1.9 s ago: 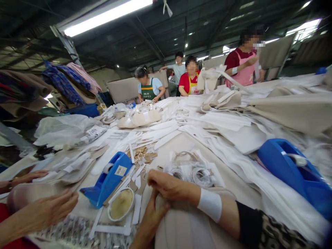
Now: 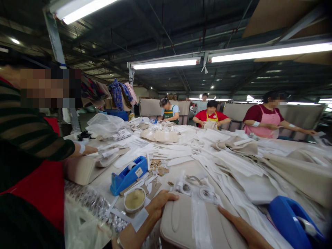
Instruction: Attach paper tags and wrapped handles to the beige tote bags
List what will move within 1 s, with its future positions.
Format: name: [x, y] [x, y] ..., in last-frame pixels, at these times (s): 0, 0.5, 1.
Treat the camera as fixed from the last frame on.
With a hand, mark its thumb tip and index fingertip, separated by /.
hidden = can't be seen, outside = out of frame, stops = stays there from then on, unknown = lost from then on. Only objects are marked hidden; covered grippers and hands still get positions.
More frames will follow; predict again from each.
beige tote bag with wrapped handles: [200, 220] [191, 207] [197, 187]
left hand: [178, 200]/[180, 198] [173, 198]/[172, 191] [180, 175]/[174, 165]

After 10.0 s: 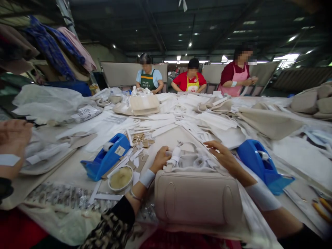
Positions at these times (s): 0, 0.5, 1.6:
beige tote bag with wrapped handles: [196, 194] [190, 196] [177, 187]
left hand: [171, 156]/[171, 153] [168, 158]/[168, 152] [162, 185]/[160, 171]
right hand: [208, 151]/[202, 146] [184, 190]/[180, 178] [184, 198]/[177, 180]

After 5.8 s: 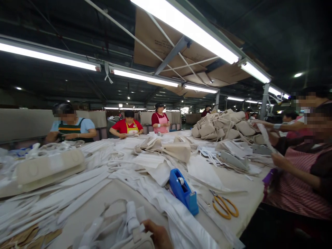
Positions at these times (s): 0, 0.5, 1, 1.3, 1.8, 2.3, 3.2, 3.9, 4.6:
beige tote bag with wrapped handles: [117, 237] outside outside outside outside outside outside outside outside
right hand: [138, 247]/[139, 237] outside outside/[145, 238] outside/[148, 243] outside outside outside outside outside

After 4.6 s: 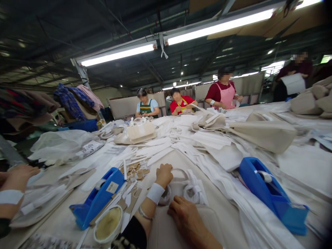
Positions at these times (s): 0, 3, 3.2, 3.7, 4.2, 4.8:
beige tote bag with wrapped handles: [182, 221] [184, 200] stops
brown paper tag with string: hidden [150, 147] [153, 149] [167, 154] [184, 160] [183, 158]
right hand: [171, 211]/[171, 213] [155, 134]/[154, 135] [169, 135]/[167, 135] [181, 141]/[181, 139] [183, 158]/[183, 155] [186, 150]/[188, 152]

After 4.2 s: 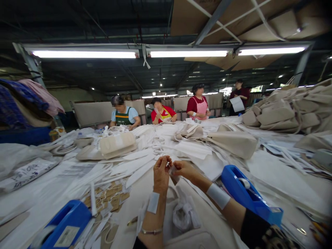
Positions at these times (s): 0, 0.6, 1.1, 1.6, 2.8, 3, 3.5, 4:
brown paper tag with string: [175, 178] [174, 176] [174, 175] [176, 171] [178, 175] hidden hidden hidden
left hand: [166, 157]/[168, 159] [165, 157]/[168, 157] [166, 157]/[169, 159] [165, 157]/[170, 162] [167, 157]/[168, 159] [162, 159]/[161, 157] [160, 162]/[157, 161] [163, 161]/[161, 160]
right hand: [174, 175]/[173, 171] [176, 165]/[178, 167] [179, 166]/[178, 163] [181, 164]/[180, 161] [169, 172]/[164, 162] [169, 169]/[165, 164] [174, 158]/[175, 163] [176, 184]/[175, 188]

